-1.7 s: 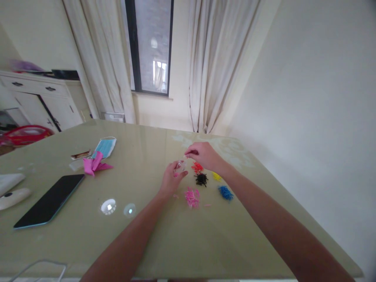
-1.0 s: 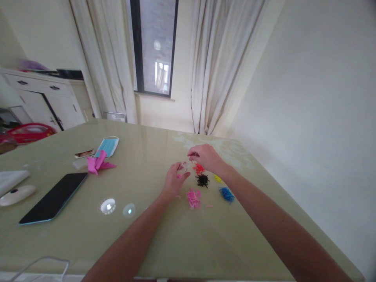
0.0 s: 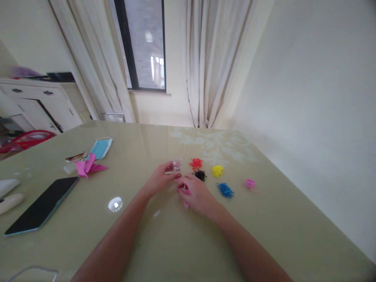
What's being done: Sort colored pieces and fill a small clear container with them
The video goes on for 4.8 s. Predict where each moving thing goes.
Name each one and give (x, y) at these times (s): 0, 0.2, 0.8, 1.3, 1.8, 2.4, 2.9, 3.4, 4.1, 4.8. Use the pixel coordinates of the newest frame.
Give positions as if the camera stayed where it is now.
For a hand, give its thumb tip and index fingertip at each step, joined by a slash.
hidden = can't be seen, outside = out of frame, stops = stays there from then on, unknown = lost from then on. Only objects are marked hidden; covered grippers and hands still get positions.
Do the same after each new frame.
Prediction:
small clear bottle: (177, 168) (179, 172) (180, 173) (181, 172) (182, 171) (184, 172) (185, 171) (186, 171) (181, 168) (181, 168)
bunch of pink pieces: (186, 199) (186, 199) (188, 195) (190, 189) (192, 165) (185, 163) (184, 166) (186, 167) (192, 196) (190, 194)
left hand: (182, 174)/(181, 168) (182, 179)/(184, 173) (184, 179)/(185, 173) (185, 179)/(185, 172) (186, 177)/(187, 170) (187, 177)/(188, 170) (188, 177)/(188, 170) (189, 177)/(189, 169) (185, 173)/(184, 165) (185, 174)/(185, 166)
right hand: (179, 190)/(178, 190) (190, 188)/(188, 190) (190, 190)/(185, 191) (192, 184)/(189, 185) (194, 164)/(193, 163) (190, 159)/(186, 160) (188, 160)/(184, 162) (188, 160)/(186, 161) (194, 206)/(194, 193) (196, 193)/(193, 194)

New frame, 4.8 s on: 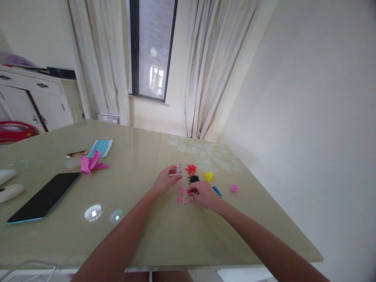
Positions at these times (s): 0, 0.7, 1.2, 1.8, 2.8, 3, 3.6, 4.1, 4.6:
bunch of pink pieces: (185, 195) (190, 166) (183, 168) (185, 168) (183, 197) (183, 197) (182, 193) (191, 177) (185, 166)
right hand: (191, 194)/(187, 195) (190, 164)/(188, 163) (187, 164)/(183, 166) (187, 165)/(185, 166) (201, 206)/(199, 207) (195, 198)/(192, 198) (184, 195)/(181, 197) (192, 178)/(190, 179) (187, 164)/(184, 164)

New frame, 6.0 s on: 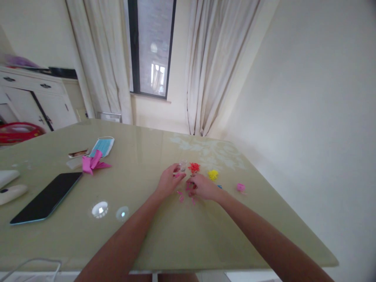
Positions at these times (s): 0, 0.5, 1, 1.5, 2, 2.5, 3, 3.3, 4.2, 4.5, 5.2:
bunch of pink pieces: (189, 190) (187, 188) (192, 170) (184, 166) (178, 177) (178, 176) (178, 175) (178, 176) (180, 177) stops
right hand: (190, 192)/(188, 189) (188, 189)/(184, 190) (194, 171)/(193, 172) (188, 160)/(187, 164) (187, 161)/(185, 161) (198, 174)/(195, 173) (202, 195)/(200, 196) (197, 197)/(195, 201) (196, 176)/(196, 174) (192, 164)/(190, 166) (192, 163)/(189, 165)

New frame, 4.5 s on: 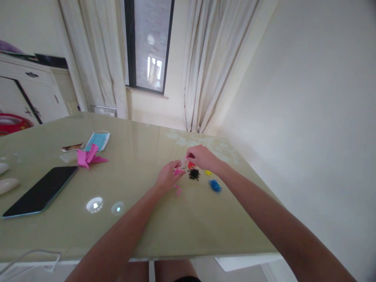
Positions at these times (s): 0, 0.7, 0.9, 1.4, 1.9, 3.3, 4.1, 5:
bunch of pink pieces: (178, 172) (179, 172) (179, 172) (178, 171) (185, 177) stops
left hand: (184, 170)/(183, 164) (184, 171)/(183, 164) (184, 170)/(183, 164) (183, 170)/(181, 161) (179, 182)/(179, 180) (178, 187)/(177, 185) (180, 161)/(180, 163) (184, 159)/(189, 159)
right hand: (190, 159)/(188, 161) (190, 158)/(187, 160) (190, 158)/(186, 158) (190, 157)/(189, 157) (185, 171)/(187, 170) stops

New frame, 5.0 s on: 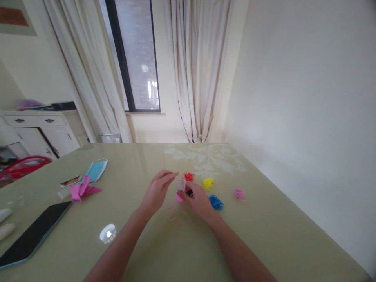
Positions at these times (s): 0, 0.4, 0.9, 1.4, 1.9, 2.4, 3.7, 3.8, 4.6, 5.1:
left hand: (173, 178)/(179, 176) (170, 211)/(172, 214) (174, 174)/(177, 175) (178, 182)/(189, 181) (173, 217)/(173, 219) (179, 176)/(180, 180) (177, 176)/(179, 180) (179, 178)/(182, 182) (180, 188)/(179, 182) (181, 190)/(180, 184)
right hand: (178, 192)/(181, 192) (180, 193)/(182, 191) (180, 191)/(181, 189) (180, 190)/(181, 186) (179, 191)/(182, 191) (179, 192)/(180, 190) (178, 194)/(181, 194) (178, 195)/(183, 195) (196, 188)/(195, 182) (192, 194)/(187, 190)

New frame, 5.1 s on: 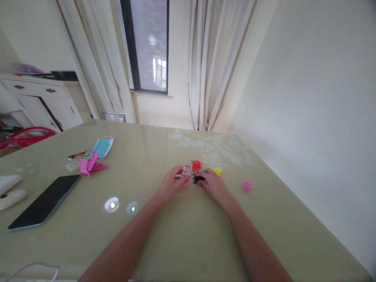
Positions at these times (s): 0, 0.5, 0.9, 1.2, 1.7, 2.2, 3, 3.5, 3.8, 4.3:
bunch of black pieces: (198, 179) (201, 178) (201, 178) (203, 175) (192, 167) (190, 170) (188, 171) (189, 170) (189, 174) (188, 179)
right hand: (199, 182)/(194, 177) (205, 175)/(201, 173) (205, 178)/(201, 175) (207, 173)/(204, 171) (197, 166)/(194, 164) (195, 166)/(193, 169) (191, 167)/(190, 165) (195, 168)/(191, 169) (191, 168)/(192, 168) (194, 164)/(193, 168)

